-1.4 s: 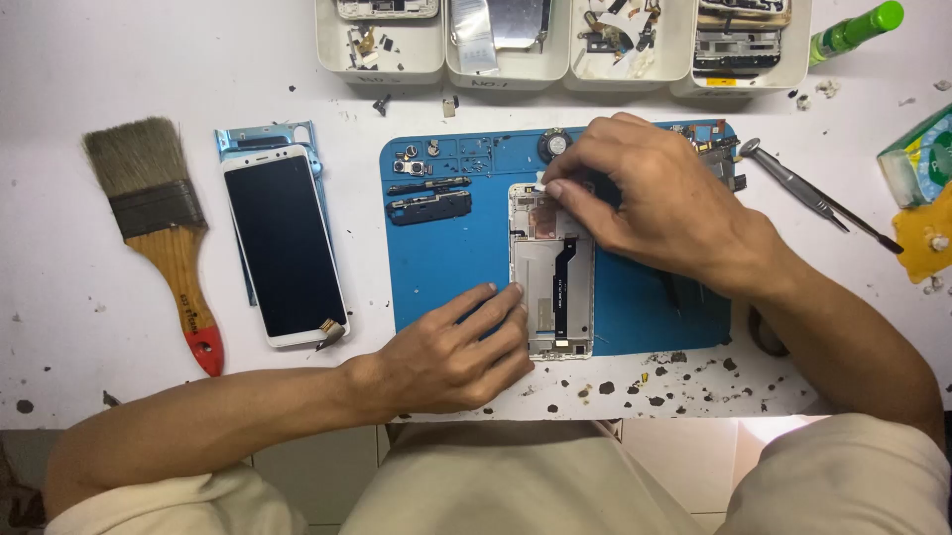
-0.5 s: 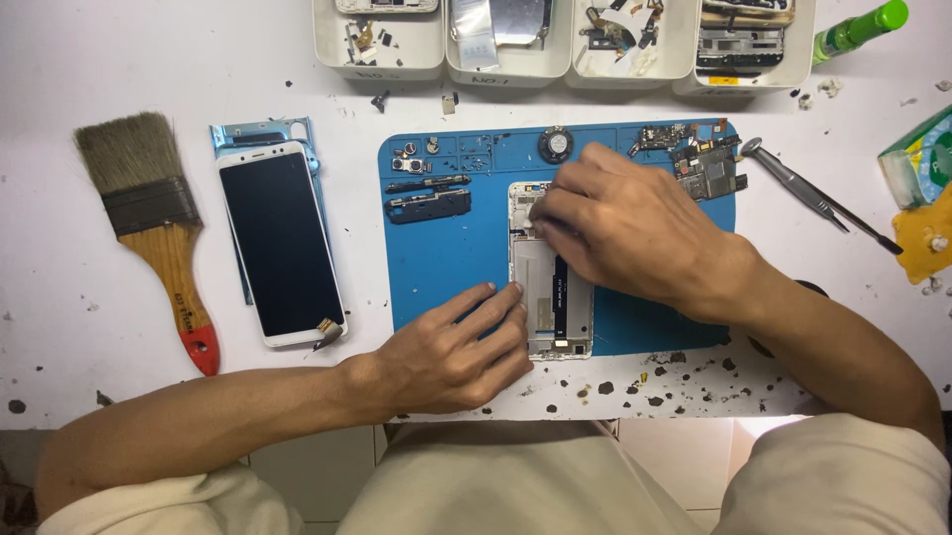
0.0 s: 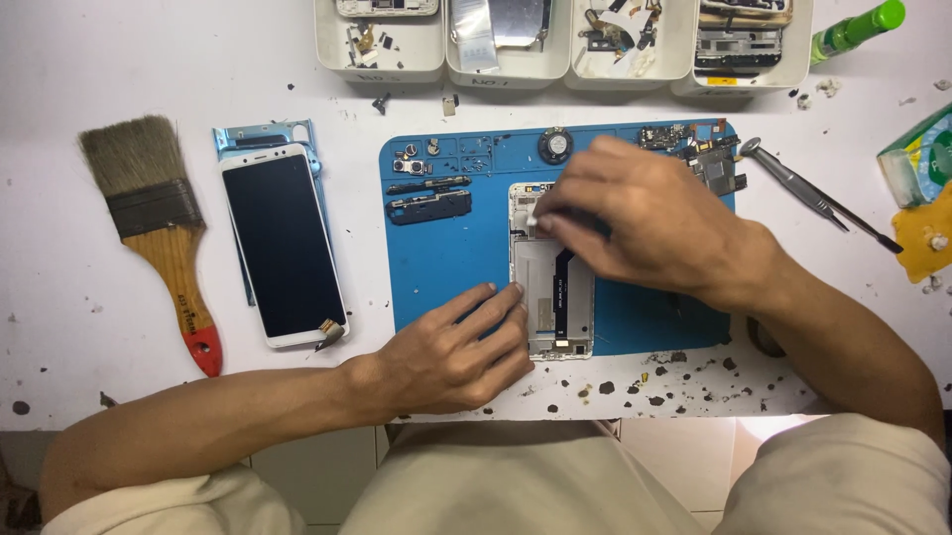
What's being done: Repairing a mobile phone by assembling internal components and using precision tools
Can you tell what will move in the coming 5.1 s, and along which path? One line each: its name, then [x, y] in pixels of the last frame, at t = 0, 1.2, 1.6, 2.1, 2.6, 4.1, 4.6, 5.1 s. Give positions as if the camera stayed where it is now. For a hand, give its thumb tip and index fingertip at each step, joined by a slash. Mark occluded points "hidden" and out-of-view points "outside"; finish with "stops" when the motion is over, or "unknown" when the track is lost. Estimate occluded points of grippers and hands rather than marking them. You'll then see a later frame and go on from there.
small white tissue wad: [533, 220] [503, 198] [504, 203] [522, 167] hidden [525, 158] hidden hidden
right hand: [546, 229]/[542, 210] [520, 194]/[524, 192] [522, 193]/[524, 192] [534, 165]/[538, 151] [529, 209]/[505, 193] [538, 160]/[529, 150] [533, 189]/[524, 174] [540, 183]/[514, 149]

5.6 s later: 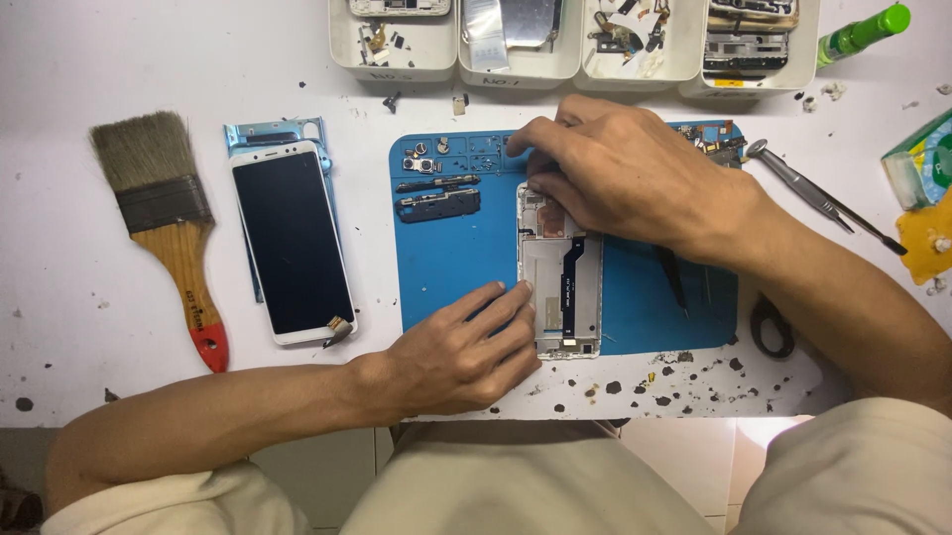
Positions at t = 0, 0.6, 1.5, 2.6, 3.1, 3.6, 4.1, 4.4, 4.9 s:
small white tissue wad: hidden [514, 184] [511, 190] hidden hidden hidden [536, 172] hidden hidden
right hand: [539, 179]/[518, 141] [526, 190]/[519, 165] [535, 198]/[536, 187] [539, 205]/[545, 221] [539, 190]/[533, 179] [535, 187]/[526, 158] [548, 182]/[542, 150] [552, 195]/[551, 176] [553, 195]/[545, 169]

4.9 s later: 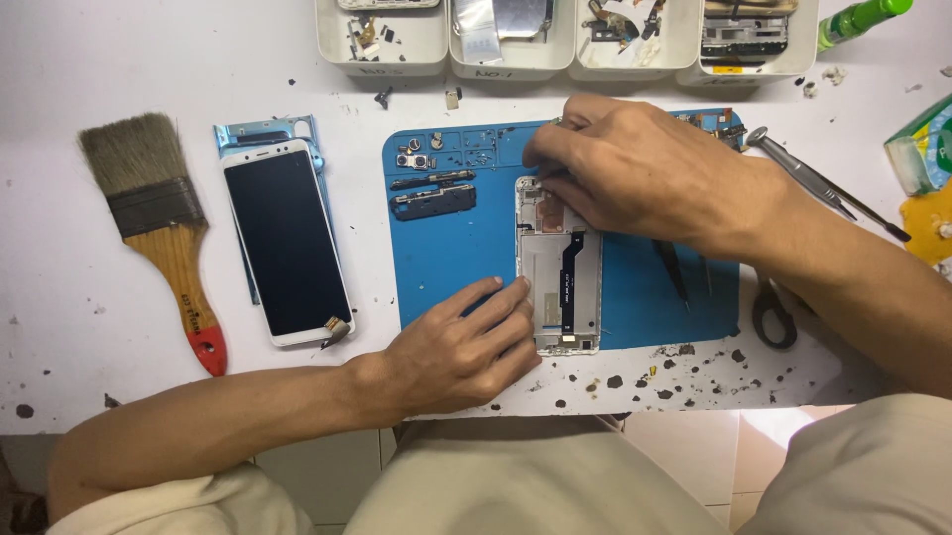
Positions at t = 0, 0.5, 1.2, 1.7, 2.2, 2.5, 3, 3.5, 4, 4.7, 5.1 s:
left hand: [539, 341]/[524, 334] [537, 339]/[524, 335] [541, 340]/[523, 338] [539, 341]/[523, 337] [537, 344]/[521, 339] [538, 339]/[518, 339] [544, 343]/[533, 327] [546, 351]/[550, 315] stops
right hand: [551, 190]/[542, 163] [571, 191]/[548, 144] [547, 194]/[537, 152] [542, 189]/[523, 160] [544, 196]/[533, 154] [542, 199]/[516, 184] [604, 182]/[596, 157] [598, 184]/[583, 169] [589, 185]/[574, 163] [585, 178]/[570, 158] [583, 191]/[574, 173]

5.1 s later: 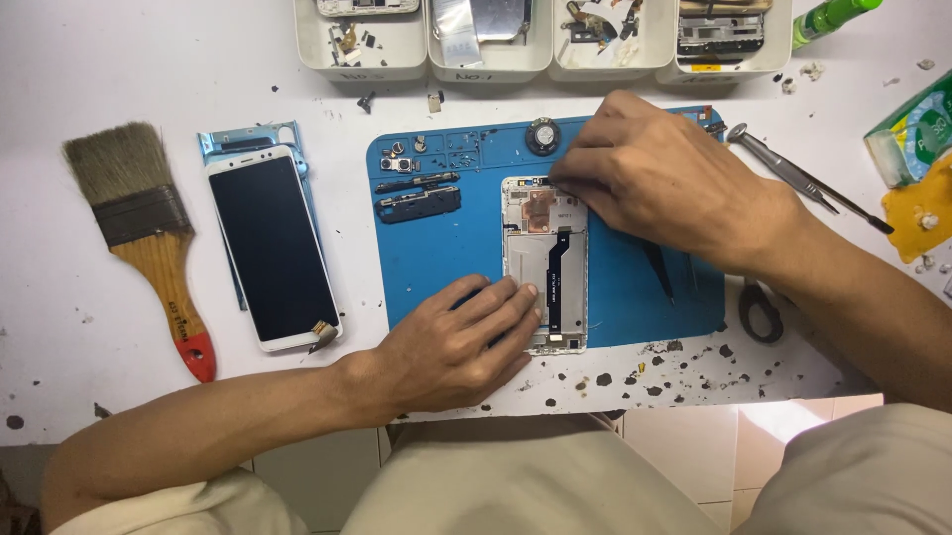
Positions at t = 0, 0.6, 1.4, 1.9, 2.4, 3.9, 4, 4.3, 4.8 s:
small white tissue wad: hidden hidden hidden hidden [583, 188] [606, 182] [605, 180] [617, 167] [622, 176]
right hand: [566, 189]/[557, 172] [576, 188]/[593, 186] [581, 173]/[579, 171] [577, 194]/[582, 180] [590, 190]/[593, 172] [615, 195]/[623, 179] [613, 197]/[620, 179] [621, 181]/[598, 137] [627, 182]/[631, 165]

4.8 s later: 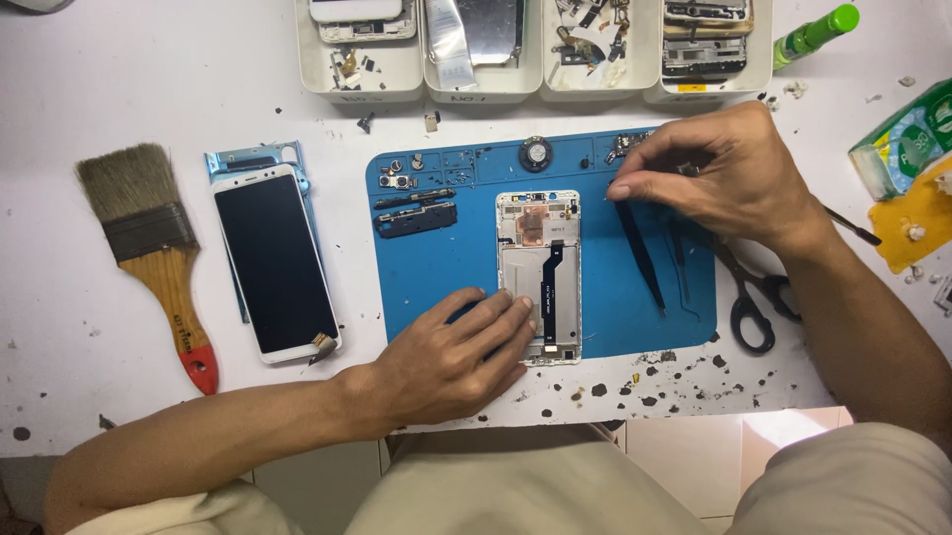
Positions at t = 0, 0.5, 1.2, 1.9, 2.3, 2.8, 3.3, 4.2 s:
small white tissue wad: [611, 193] [587, 181] [584, 196] [581, 211] [600, 193] [592, 198] [575, 208] hidden
left hand: [528, 363]/[534, 325] [529, 360]/[534, 325] [528, 363]/[534, 326] [529, 361]/[534, 325] [527, 361]/[534, 326] [526, 365]/[529, 332] [524, 359]/[522, 340] [472, 265]/[539, 249]
right hand: [617, 199]/[620, 182] [592, 193]/[583, 176] [583, 197]/[585, 185] [581, 218]/[588, 203] [603, 203]/[611, 187] [591, 191]/[591, 191] [587, 203]/[571, 201] [725, 260]/[734, 230]

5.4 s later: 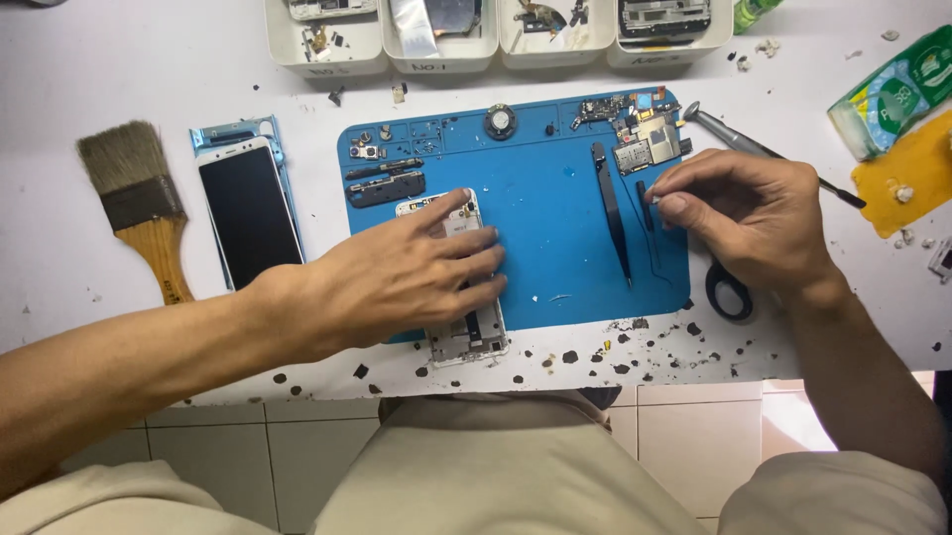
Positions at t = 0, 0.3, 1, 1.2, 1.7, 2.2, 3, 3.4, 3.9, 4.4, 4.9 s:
white phone frame with black flex cable: [452, 279] [449, 282] [478, 249] [461, 238] [447, 230] [449, 225] stops
left hand: [419, 306]/[505, 283] [448, 299]/[489, 285] [457, 295]/[480, 213] [446, 288]/[477, 202] [471, 269]/[490, 244] [474, 266]/[492, 241] [475, 266]/[493, 240] [477, 260]/[491, 231] [475, 256]/[489, 229] stops
right hand: [661, 207]/[657, 191] [668, 198]/[662, 183] [632, 196]/[624, 168] [599, 179]/[586, 170] [565, 220]/[550, 211] [552, 194]/[532, 170] [546, 216]/[551, 210] [574, 179]/[543, 157] [538, 206]/[539, 192] [557, 197]/[543, 189] [554, 190]/[546, 162]

